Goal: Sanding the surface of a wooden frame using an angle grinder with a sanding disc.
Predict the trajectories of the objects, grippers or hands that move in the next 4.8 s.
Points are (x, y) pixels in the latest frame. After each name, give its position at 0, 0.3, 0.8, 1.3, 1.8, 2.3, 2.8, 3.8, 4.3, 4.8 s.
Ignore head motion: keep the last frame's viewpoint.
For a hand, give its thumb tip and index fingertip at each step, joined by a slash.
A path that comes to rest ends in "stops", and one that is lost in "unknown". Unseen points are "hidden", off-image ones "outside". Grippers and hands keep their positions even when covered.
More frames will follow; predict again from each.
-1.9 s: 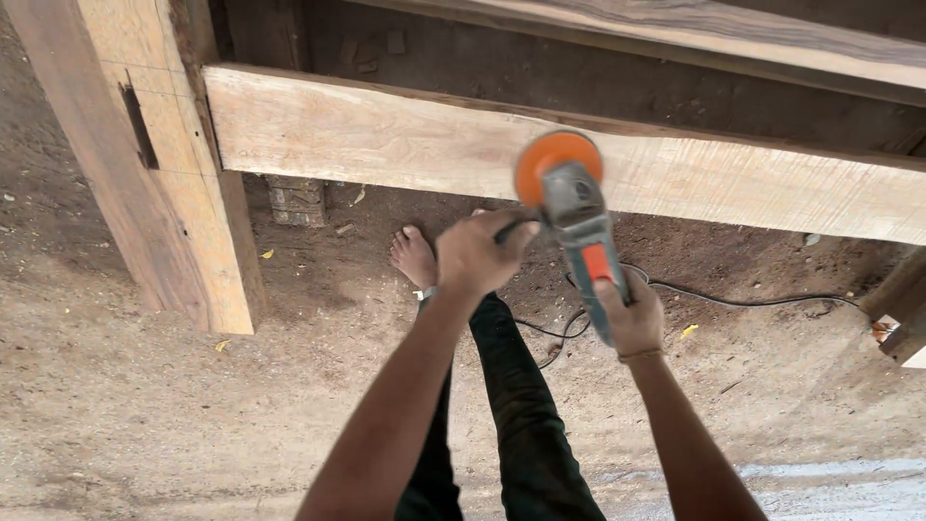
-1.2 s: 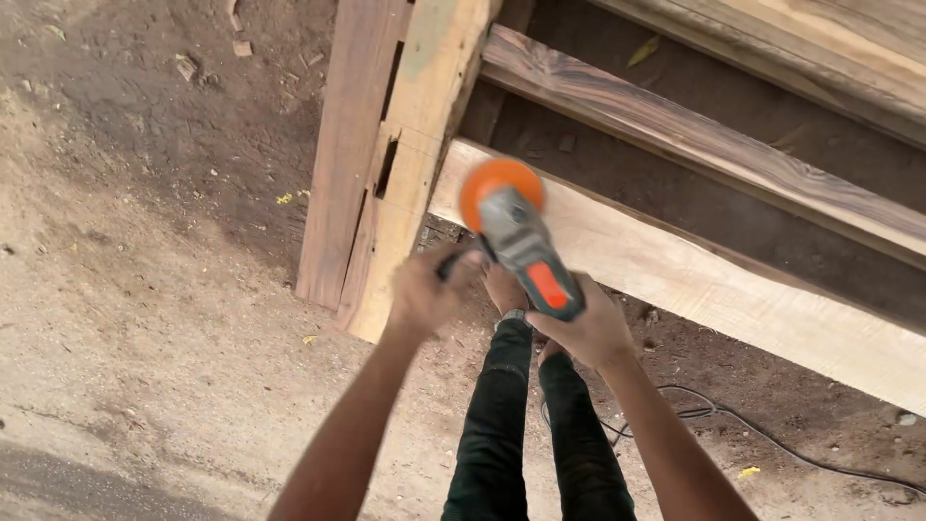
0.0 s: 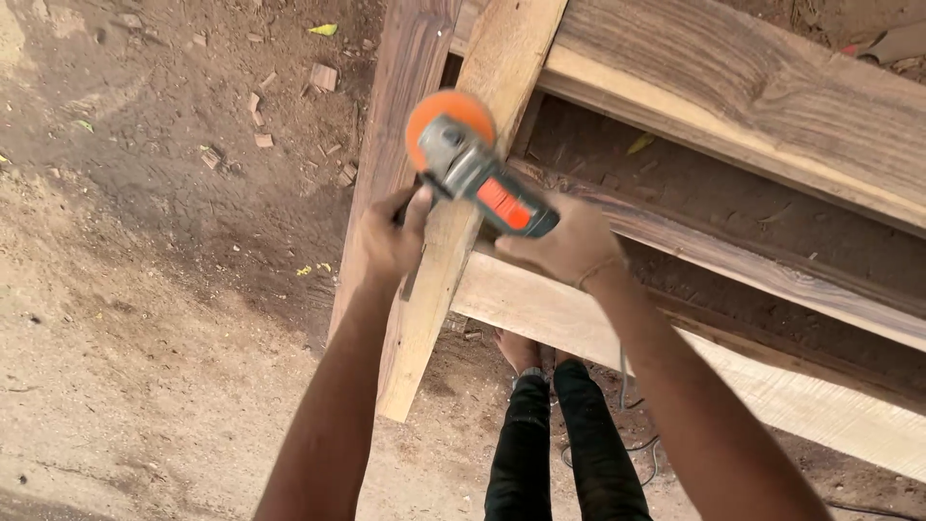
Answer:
angle grinder with orange sanding disc: (475, 174) (520, 45) (514, 73) (514, 74) (472, 47) (477, 141) (429, 283) (499, 217) (458, 300) (481, 211)
left hand: (426, 191)/(426, 196) (459, 60)/(448, 85) (463, 84)/(454, 107) (466, 83)/(453, 102) (425, 62)/(422, 87) (428, 162)/(428, 171) (396, 304)/(402, 300) (452, 233)/(442, 239) (420, 315)/(422, 310) (436, 231)/(432, 232)
right hand: (503, 254)/(529, 223) (537, 146)/(560, 119) (538, 165)/(563, 140) (546, 156)/(572, 124) (513, 137)/(534, 103) (511, 221)/(530, 181) (476, 338)/(487, 290) (522, 308)/(549, 264) (491, 367)/(508, 312) (507, 298)/(532, 258)

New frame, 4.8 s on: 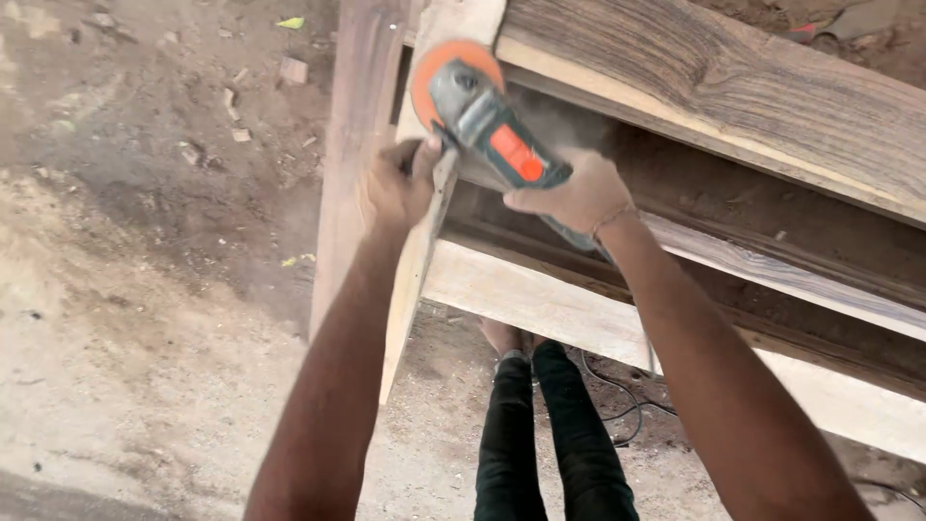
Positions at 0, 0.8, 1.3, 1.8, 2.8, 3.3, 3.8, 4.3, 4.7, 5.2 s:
angle grinder with orange sanding disc: (485, 119) (460, 272) (413, 318) (481, 100) (377, 325) (431, 375) (565, 366) (532, 419) (617, 364) (540, 425)
left hand: (438, 139)/(431, 148) (417, 290)/(416, 290) (384, 335)/(389, 328) (423, 126)/(418, 132) (342, 352)/(349, 346) (404, 398)/(407, 388) (522, 396)/(515, 376) (499, 438)/(496, 423) (557, 400)/(555, 383) (505, 448)/(501, 433)
right hand: (513, 208)/(536, 175) (488, 333)/(499, 286) (447, 371)/(461, 327) (506, 194)/(530, 160) (405, 389)/(425, 336) (471, 433)/(481, 367) (600, 421)/(601, 374) (568, 471)/(568, 415) (637, 417)/(646, 376) (580, 475)/(583, 415)

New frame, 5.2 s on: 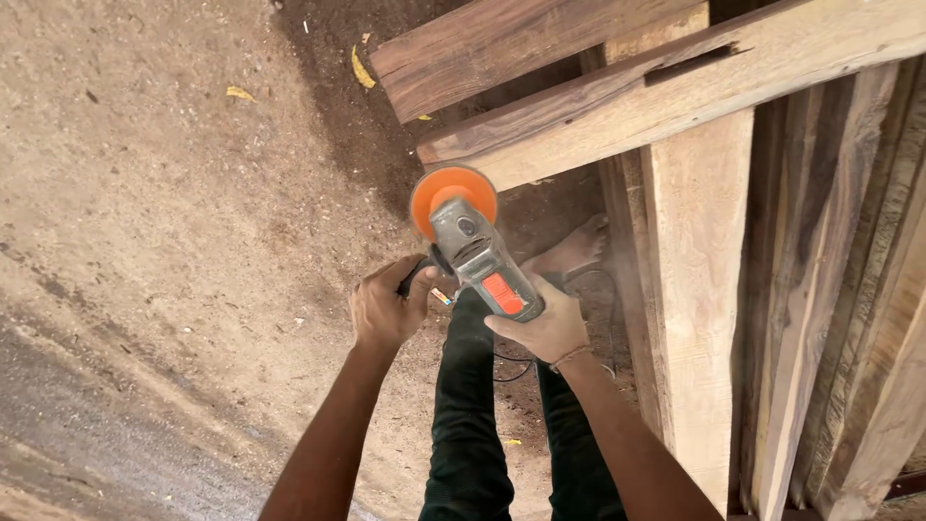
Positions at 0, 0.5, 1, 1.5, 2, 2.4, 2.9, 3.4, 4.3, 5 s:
angle grinder with orange sanding disc: (479, 260) (594, 221) (474, 273) (533, 282) (516, 252) (581, 256) (517, 235) (653, 227) (612, 193) (767, 187)
left hand: (439, 263)/(431, 256) (544, 214)/(528, 213) (433, 284)/(426, 278) (484, 291)/(472, 281) (466, 268)/(451, 254) (526, 262)/(516, 266) (474, 251)/(460, 242) (598, 221)/(582, 219) (568, 194)/(551, 185) (740, 175)/(703, 181)
right hand: (494, 320)/(516, 273) (579, 284)/(594, 260) (497, 330)/(515, 283) (540, 338)/(559, 296) (527, 314)/(547, 263) (582, 315)/(603, 284) (534, 299)/(555, 248) (627, 290)/(647, 271) (615, 258)/(639, 216) (728, 248)/(744, 233)

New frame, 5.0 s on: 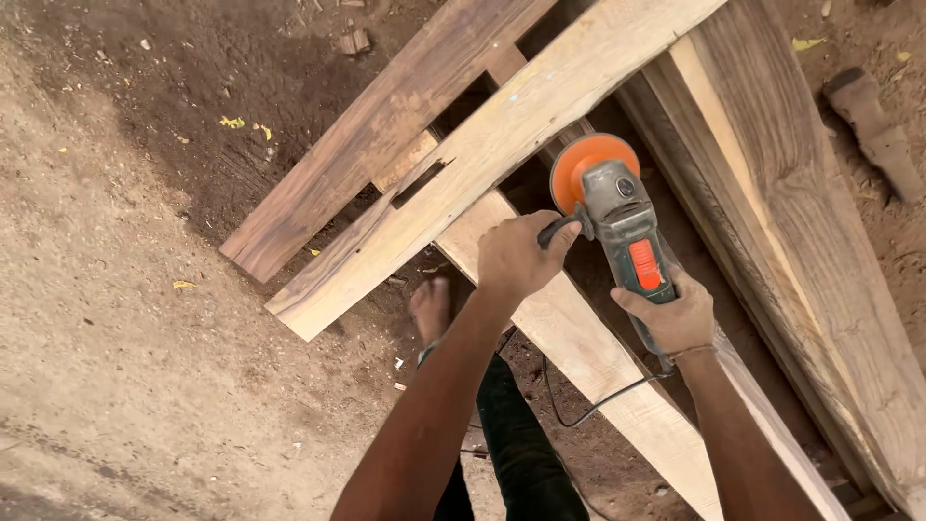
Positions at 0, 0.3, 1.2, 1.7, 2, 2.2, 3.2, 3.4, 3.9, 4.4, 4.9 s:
angle grinder with orange sanding disc: (629, 226) (617, 219) (598, 252) (617, 284) (581, 266) (594, 286) (647, 351) (587, 271) (565, 227) (654, 353) (694, 406)
left hand: (577, 227)/(559, 234) (574, 223)/(551, 230) (560, 252)/(540, 247) (580, 280)/(561, 278) (542, 267)/(528, 264) (558, 282)/(542, 281) (619, 343)/(600, 334) (555, 271)/(533, 264) (527, 226)/(509, 222) (636, 347)/(607, 344) (684, 404)/(658, 396)
right hand: (613, 292)/(638, 271) (609, 288)/(632, 271) (593, 317)/(616, 294) (599, 344)/(622, 322) (578, 333)/(600, 304) (585, 349)/(610, 322) (621, 404)/(642, 385) (579, 335)/(609, 303) (562, 299)/(585, 277) (638, 409)/(653, 396) (676, 458)/(685, 441)

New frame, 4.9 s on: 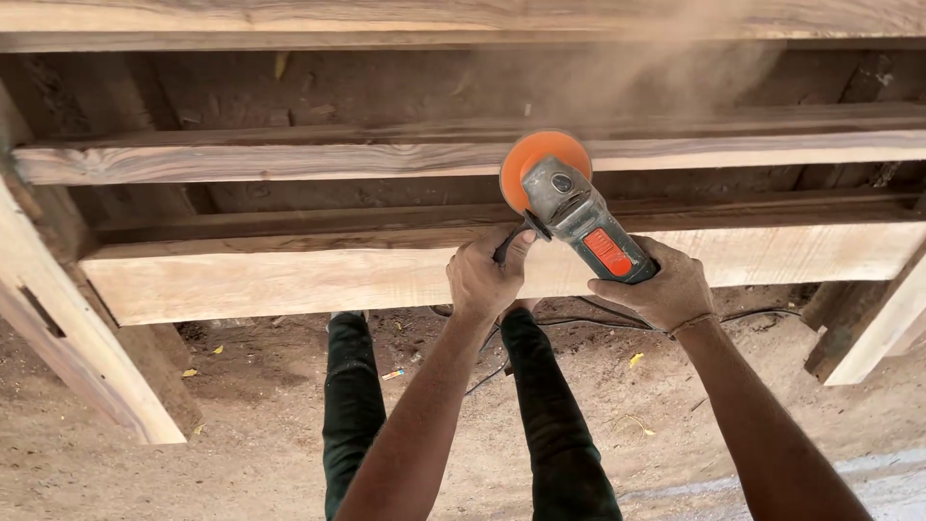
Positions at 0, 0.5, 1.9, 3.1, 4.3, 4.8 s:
angle grinder with orange sanding disc: (579, 219) (598, 249) (644, 212) (535, 206) (732, 149) (749, 147)
left hand: (535, 235)/(522, 240) (541, 250)/(530, 241) (606, 215)/(589, 217) (493, 217)/(478, 222) (728, 127)/(695, 123) (754, 124)/(715, 120)
right hand: (593, 288)/(619, 255) (583, 309)/(605, 290) (636, 278)/(659, 250) (549, 273)/(570, 237) (700, 212)/(706, 194) (707, 208)/(712, 192)

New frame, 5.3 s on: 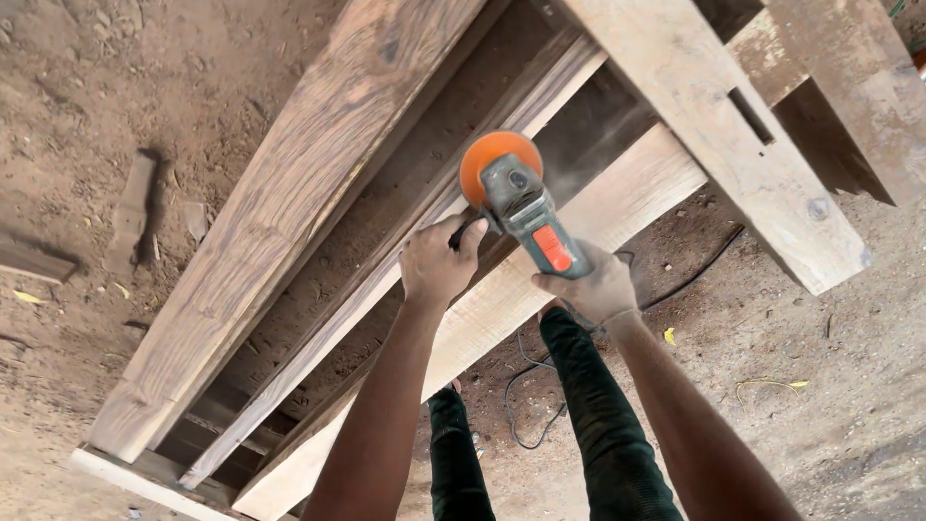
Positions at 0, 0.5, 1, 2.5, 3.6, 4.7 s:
angle grinder with orange sanding disc: (530, 214) (406, 244) outside (280, 201) outside (336, 199)
left hand: (485, 223)/(469, 239) (365, 264)/(359, 283) (359, 15)/(344, 48) (249, 226)/(252, 228) (401, 4)/(390, 35) (290, 219)/(291, 226)
right hand: (536, 280)/(559, 249) (433, 304)/(461, 262) (440, 76)/(482, 56) (319, 250)/(355, 220) (487, 77)/(513, 80) (358, 264)/(398, 226)

